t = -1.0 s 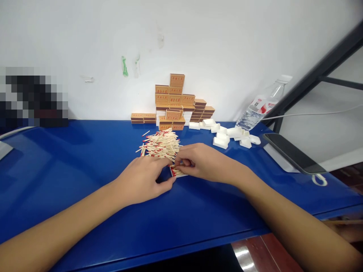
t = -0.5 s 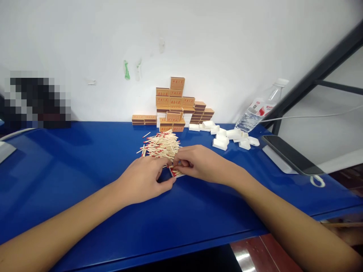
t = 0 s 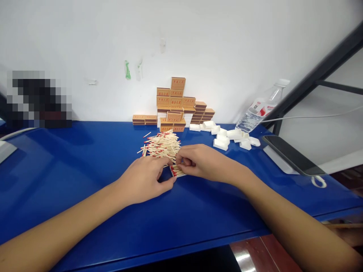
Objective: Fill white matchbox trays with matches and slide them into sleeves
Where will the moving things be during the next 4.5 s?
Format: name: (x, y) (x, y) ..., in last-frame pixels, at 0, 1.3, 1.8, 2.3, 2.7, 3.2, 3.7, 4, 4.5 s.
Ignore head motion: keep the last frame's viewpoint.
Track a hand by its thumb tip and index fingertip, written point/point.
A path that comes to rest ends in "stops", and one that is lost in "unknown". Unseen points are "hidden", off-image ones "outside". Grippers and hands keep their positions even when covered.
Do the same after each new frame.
right hand: (184, 166)/(184, 168) (186, 170)/(187, 173) (185, 165)/(184, 168) (185, 169)/(189, 171) (190, 167)/(188, 170) (187, 164)/(185, 170) (186, 165)/(189, 171) (184, 171)/(184, 172) (190, 169)/(190, 174)

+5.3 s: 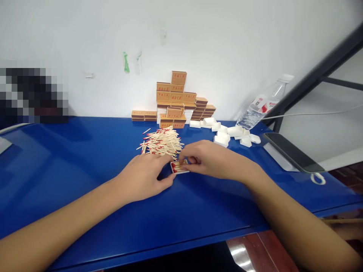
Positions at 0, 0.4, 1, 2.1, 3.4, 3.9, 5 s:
white matchbox tray with matches: (180, 167) (181, 167) (180, 167) (180, 167) (181, 168) (185, 177) (175, 152)
left hand: (174, 174)/(171, 167) (174, 175)/(171, 167) (174, 174)/(171, 167) (174, 174)/(172, 166) (173, 174)/(172, 166) (175, 182)/(176, 175) (170, 161)/(167, 154)
right hand: (187, 166)/(185, 168) (185, 164)/(183, 168) (184, 167)/(183, 169) (186, 163)/(184, 167) (187, 161)/(190, 163) (188, 149)/(183, 148) (175, 147)/(177, 148)

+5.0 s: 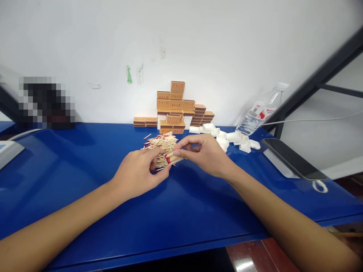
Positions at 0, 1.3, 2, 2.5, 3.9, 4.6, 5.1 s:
white matchbox tray with matches: (174, 157) (183, 183) (184, 185) (184, 185) (177, 171) (187, 189) (186, 187)
left hand: (168, 165)/(166, 158) (173, 189)/(175, 182) (174, 190)/(175, 184) (173, 190)/(175, 184) (170, 178)/(169, 171) (175, 196)/(176, 190) (175, 194)/(179, 185)
right hand: (172, 152)/(175, 153) (188, 154)/(190, 157) (181, 152)/(174, 153) (180, 151)/(174, 152) (183, 174)/(184, 174) (168, 164)/(175, 156) (176, 158)/(183, 161)

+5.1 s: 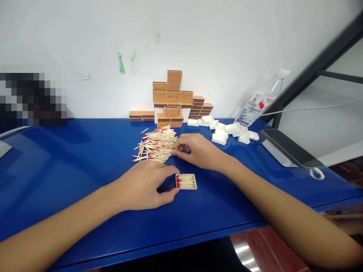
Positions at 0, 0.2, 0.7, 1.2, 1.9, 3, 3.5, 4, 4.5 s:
white matchbox tray with matches: (186, 181) (181, 171) (176, 164) (177, 166) (177, 167) (178, 166) (178, 167) (177, 164) (172, 155)
red-tipped wooden match: (172, 151) (176, 149) (175, 161) hidden hidden hidden hidden hidden hidden
left hand: (175, 189)/(178, 180) (172, 178)/(173, 172) (169, 172)/(167, 166) (170, 173)/(165, 170) (169, 174)/(167, 169) (169, 173)/(167, 169) (169, 174)/(167, 170) (169, 172)/(167, 166) (167, 162)/(166, 154)
right hand: (174, 153)/(182, 155) (179, 148)/(185, 150) (181, 166)/(184, 167) (177, 166)/(181, 168) (186, 163)/(184, 168) (180, 160)/(181, 162) (175, 163)/(180, 165) (176, 150)/(170, 151) (174, 152)/(174, 153)

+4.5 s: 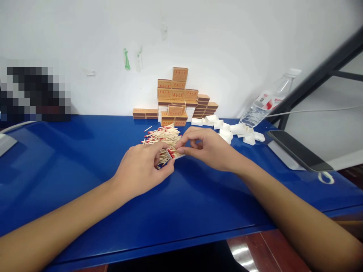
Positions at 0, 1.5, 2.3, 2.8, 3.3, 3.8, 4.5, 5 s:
white matchbox tray with matches: (176, 153) (181, 154) (184, 168) (183, 169) (183, 169) (184, 173) (180, 166) (179, 164)
left hand: (171, 160)/(170, 152) (174, 161)/(176, 151) (176, 173)/(170, 172) (175, 173)/(172, 170) (174, 174)/(173, 169) (173, 178)/(175, 171) (174, 171)/(170, 167) (173, 169)/(170, 164)
right hand: (178, 150)/(178, 151) (184, 150)/(186, 153) (191, 164)/(181, 170) (193, 159)/(184, 162) (189, 164)/(191, 167) (184, 153)/(188, 154) (191, 145)/(194, 148) (186, 159)/(191, 161)

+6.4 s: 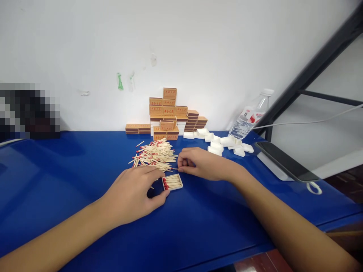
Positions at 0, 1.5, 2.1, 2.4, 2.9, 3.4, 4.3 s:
white matchbox tray with matches: (173, 182) (181, 198) (170, 179) (167, 174) (168, 175) (169, 176) (169, 178)
red-tipped wooden match: hidden hidden (172, 158) (171, 164) (172, 168) (173, 173) hidden
left hand: (166, 190)/(165, 182) (169, 207)/(169, 199) (163, 185)/(161, 181) (161, 180)/(157, 179) (161, 181)/(158, 178) (162, 182)/(160, 179) (162, 185)/(162, 179)
right hand: (181, 170)/(184, 170) (166, 169)/(168, 166) (177, 157)/(179, 160) (177, 163)/(180, 166) (179, 167)/(182, 170) (177, 175)/(181, 173) (174, 174)/(175, 177)

